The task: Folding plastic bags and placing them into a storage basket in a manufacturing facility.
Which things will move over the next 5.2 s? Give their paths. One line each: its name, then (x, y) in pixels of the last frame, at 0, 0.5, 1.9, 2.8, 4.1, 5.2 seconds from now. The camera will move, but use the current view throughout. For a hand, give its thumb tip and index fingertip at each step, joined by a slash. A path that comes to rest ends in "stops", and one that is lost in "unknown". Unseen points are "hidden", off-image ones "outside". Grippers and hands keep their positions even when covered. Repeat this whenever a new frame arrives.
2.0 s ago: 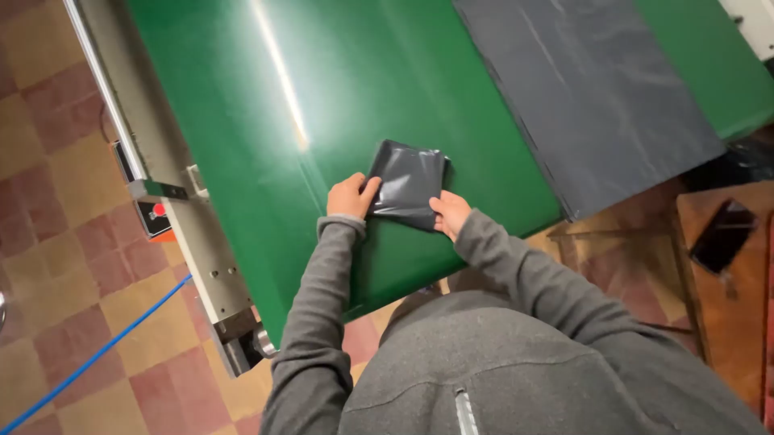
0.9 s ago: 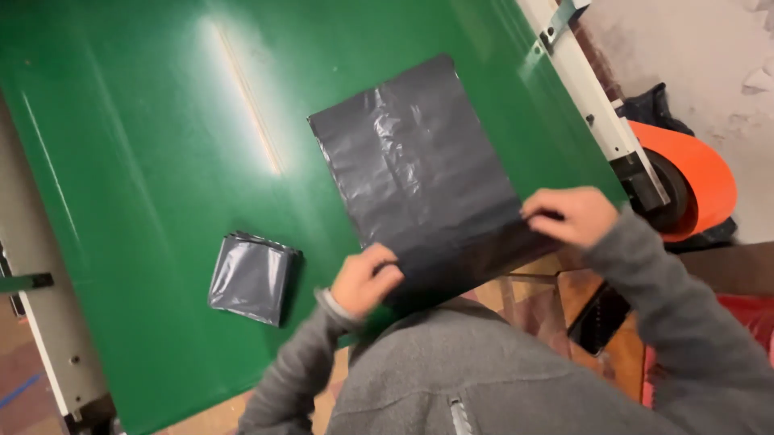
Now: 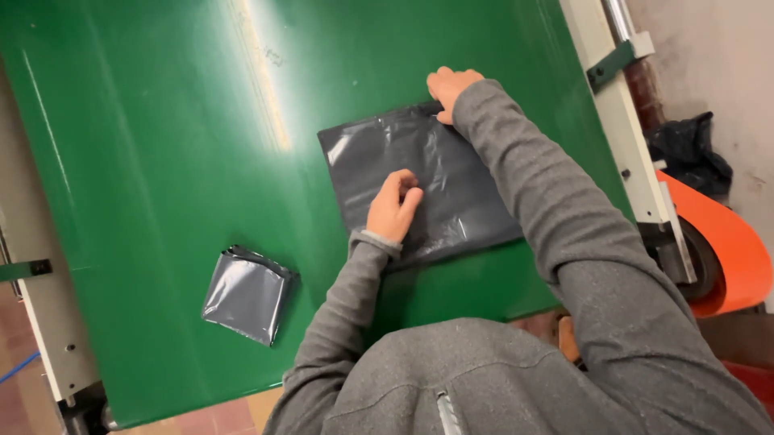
dark gray plastic bag: (421, 181) (426, 221) (481, 241) (291, 267) outside hidden
left hand: (421, 194)/(409, 182) (304, 220)/(360, 204) (429, 252)/(424, 246) (243, 274)/(212, 256) outside outside/(459, 419)
right hand: (442, 118)/(443, 100) (480, 244)/(471, 235) (496, 262)/(496, 249) (283, 295)/(299, 263) outside unknown

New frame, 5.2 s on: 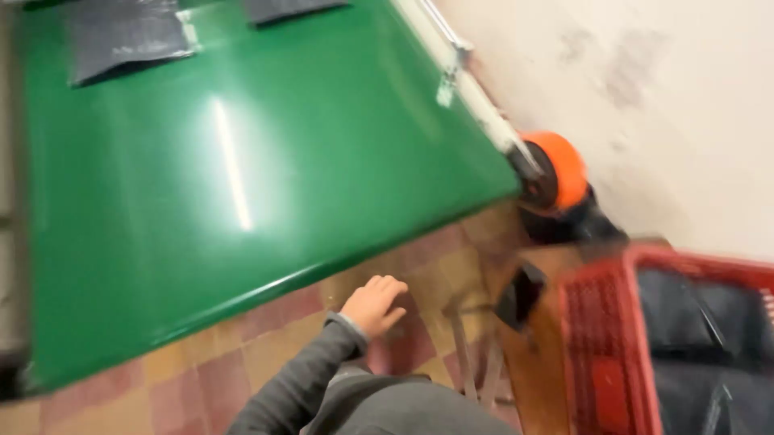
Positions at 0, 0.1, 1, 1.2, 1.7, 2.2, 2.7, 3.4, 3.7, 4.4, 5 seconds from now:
dark gray plastic bag: (128, 36) (128, 36) (135, 224) (126, 239) (186, 222) (188, 219) (172, 232) (179, 245) (226, 248) (222, 236) (217, 246)
dark gray plastic bag: (294, 10) (294, 10) (294, 10) (294, 10) (294, 10) (294, 10) (294, 10) (294, 10) (294, 10) (294, 10) (369, 151)
left hand: (401, 308)/(402, 287) (375, 310)/(375, 284) (161, 356)/(139, 321) (129, 376)/(135, 361) (98, 199)/(99, 199) (102, 190)/(90, 188) (77, 229)/(148, 216) (143, 303)/(142, 300) (182, 257)/(192, 268) (244, 239)/(228, 221) (369, 252)/(371, 248)

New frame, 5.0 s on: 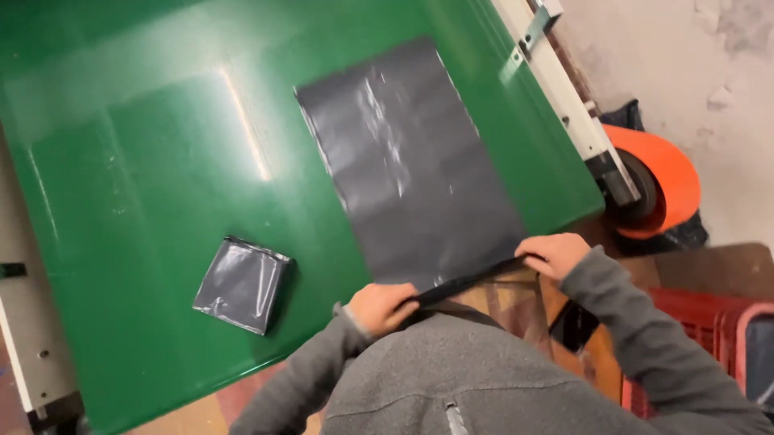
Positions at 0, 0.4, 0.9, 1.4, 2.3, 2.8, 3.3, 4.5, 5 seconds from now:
dark gray plastic bag: (409, 175) (415, 189) (410, 189) (405, 218) (434, 228) (455, 214) (357, 243) (329, 310) outside
left hand: (412, 302)/(414, 294) (332, 151)/(328, 150) (322, 149)/(311, 150) (298, 209)/(347, 194) (417, 287)/(411, 284) (430, 199)/(412, 195) (304, 268)/(296, 262) (315, 316)/(324, 297) (510, 400)/(519, 388)
right hand: (527, 257)/(520, 248) (442, 112)/(443, 102) (414, 121)/(411, 99) (457, 199)/(453, 195) (428, 287)/(411, 273) (475, 234)/(471, 226) (388, 251)/(387, 227) (338, 317)/(342, 281) outside

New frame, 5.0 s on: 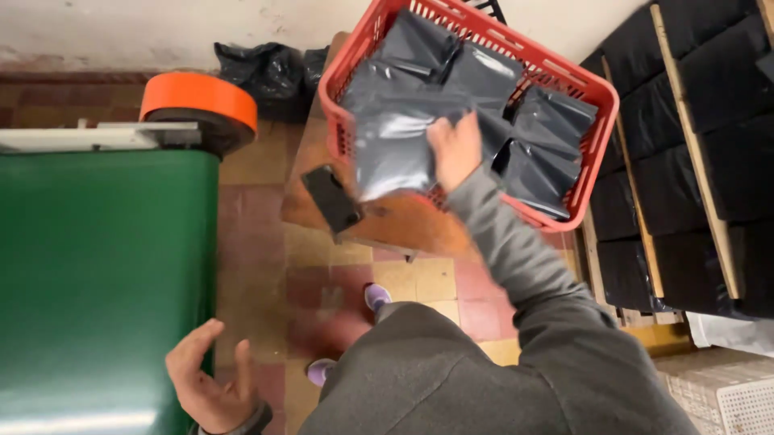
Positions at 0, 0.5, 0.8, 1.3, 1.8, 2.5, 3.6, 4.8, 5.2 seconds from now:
dark gray plastic bag: (403, 147) (482, 82) (479, 69) hidden hidden hidden hidden hidden hidden
left hand: (248, 339)/(215, 338) (266, 329)/(244, 321) (258, 333)/(233, 325) outside outside outside outside outside outside
right hand: (434, 131)/(441, 123) (501, 85)/(522, 77) (446, 27)/(454, 18) (205, 323)/(161, 303) outside outside outside outside outside

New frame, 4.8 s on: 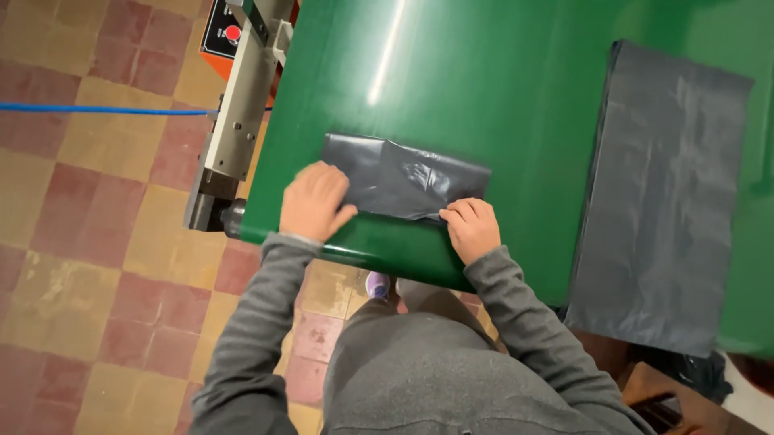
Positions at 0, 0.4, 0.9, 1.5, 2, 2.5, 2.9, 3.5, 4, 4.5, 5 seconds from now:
dark gray plastic bag: (405, 179) (423, 205) (444, 202) stops
dark gray plastic bag: (659, 199) (659, 199) (659, 199) (630, 202) (606, 211) (573, 205) (572, 201) (577, 223) (587, 226) (585, 244) (641, 250)
left hand: (348, 197)/(334, 169) (385, 248)/(380, 244) (419, 188)/(402, 189) (570, 314)/(601, 305) (628, 250)/(613, 249) (585, 115)/(567, 109) (605, 110)/(590, 102) (562, 165)/(576, 176) (575, 265)/(571, 260) (637, 218)/(608, 225) (643, 265)/(638, 251)
right hand: (448, 222)/(442, 214) (393, 266)/(385, 244) (456, 225)/(460, 230) (627, 342)/(663, 311) (745, 294)/(750, 283) (696, 144)/(705, 128) (684, 145)/(695, 127) (700, 267)/(704, 259) (619, 287)/(629, 255) (636, 280)/(628, 273) (649, 273)/(666, 256)

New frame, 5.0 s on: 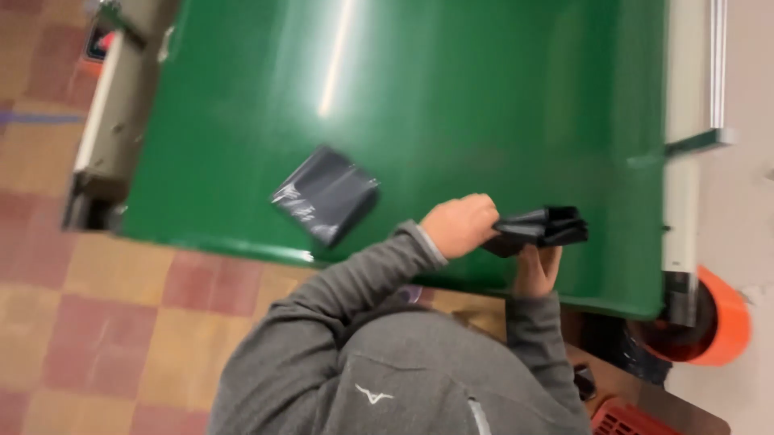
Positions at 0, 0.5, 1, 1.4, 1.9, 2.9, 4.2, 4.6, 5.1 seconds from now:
dark gray plastic bag: (538, 230) (337, 197) (363, 224) outside outside outside hidden hidden hidden
dark gray plastic bag: hidden hidden hidden hidden hidden hidden (274, 157) (262, 176) (298, 155)
left hand: (492, 234)/(487, 221) (317, 178)/(301, 168) (354, 206)/(359, 189) outside outside outside (215, 269)/(217, 241) (187, 229)/(188, 217) (241, 86)/(232, 78)
right hand: (524, 247)/(538, 229) (346, 220)/(365, 204) (368, 235)/(420, 197) outside outside outside (319, 290)/(313, 260) (340, 249)/(345, 240) (348, 106)/(357, 84)

